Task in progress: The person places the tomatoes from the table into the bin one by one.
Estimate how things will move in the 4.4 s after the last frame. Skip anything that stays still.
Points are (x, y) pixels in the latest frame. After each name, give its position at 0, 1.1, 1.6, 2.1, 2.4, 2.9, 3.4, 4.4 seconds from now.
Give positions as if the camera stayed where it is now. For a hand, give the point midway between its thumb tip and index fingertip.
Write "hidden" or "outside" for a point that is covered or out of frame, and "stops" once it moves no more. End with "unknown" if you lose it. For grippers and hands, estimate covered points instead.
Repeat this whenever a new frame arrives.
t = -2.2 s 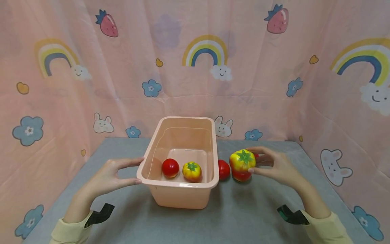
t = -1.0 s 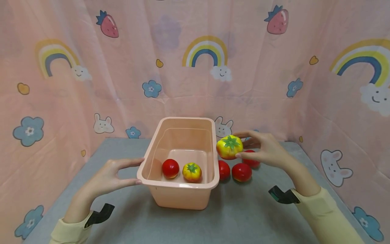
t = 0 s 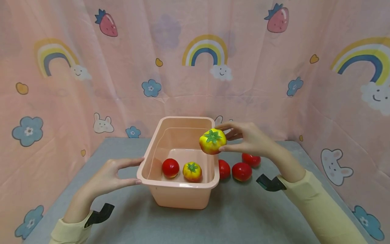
red and yellow tomato: (213, 142) (193, 179) stops
right hand: (223, 140) (203, 137) (213, 139) (224, 141) (229, 143) (236, 146) (243, 150) (253, 160)

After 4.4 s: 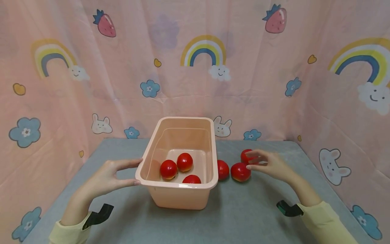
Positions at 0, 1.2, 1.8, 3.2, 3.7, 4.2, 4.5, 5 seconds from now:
red and yellow tomato: (241, 172) (241, 172) (240, 172) (239, 171) (241, 171) (244, 170) (245, 170) (248, 169)
right hand: (251, 160) (253, 169) (251, 170) (247, 169) (250, 168) (252, 167) (254, 167) (257, 167)

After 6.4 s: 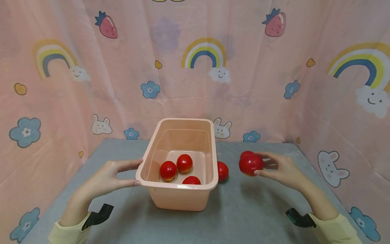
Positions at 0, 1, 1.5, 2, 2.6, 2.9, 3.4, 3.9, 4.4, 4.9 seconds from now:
red and yellow tomato: (251, 164) (240, 155) (234, 151) (226, 147) (215, 144) (209, 143) (200, 142) (184, 175) stops
right hand: (260, 163) (249, 154) (243, 150) (236, 147) (224, 142) (219, 141) (210, 140) (207, 140) (216, 140) (225, 143)

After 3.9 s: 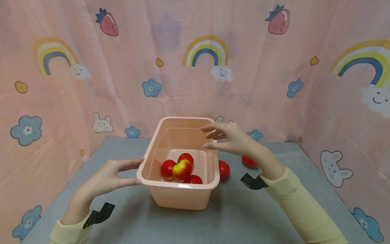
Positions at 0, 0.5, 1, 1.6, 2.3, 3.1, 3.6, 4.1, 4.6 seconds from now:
right hand: (209, 139) (218, 140) (227, 143) (232, 148) (233, 155) (234, 164) (231, 166) (227, 167) (227, 167)

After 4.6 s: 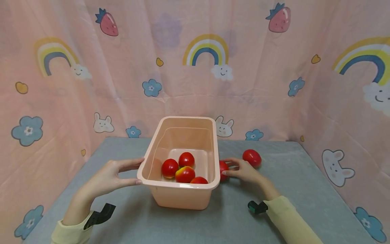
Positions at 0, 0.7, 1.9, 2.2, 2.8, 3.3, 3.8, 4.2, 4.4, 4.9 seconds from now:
red and yellow tomato: (224, 171) (224, 171) (232, 168) (234, 168) (241, 167) (245, 168) (247, 167) (246, 165) (246, 164) (242, 157)
right hand: (228, 167) (230, 167) (240, 165) (242, 165) (249, 165) (254, 165) (256, 164) (255, 161) (254, 160) (251, 154)

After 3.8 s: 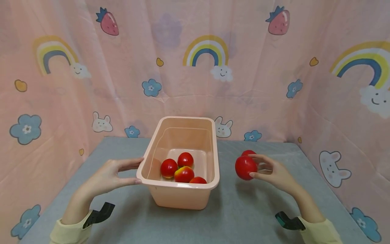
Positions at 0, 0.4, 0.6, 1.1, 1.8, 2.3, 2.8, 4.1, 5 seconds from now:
red and yellow tomato: (246, 167) (246, 165) (245, 164) (241, 158) (233, 150) (226, 146) (218, 142) (198, 155) (198, 155)
right hand: (254, 164) (254, 162) (253, 160) (250, 155) (242, 147) (236, 143) (227, 139) (220, 135) (237, 137)

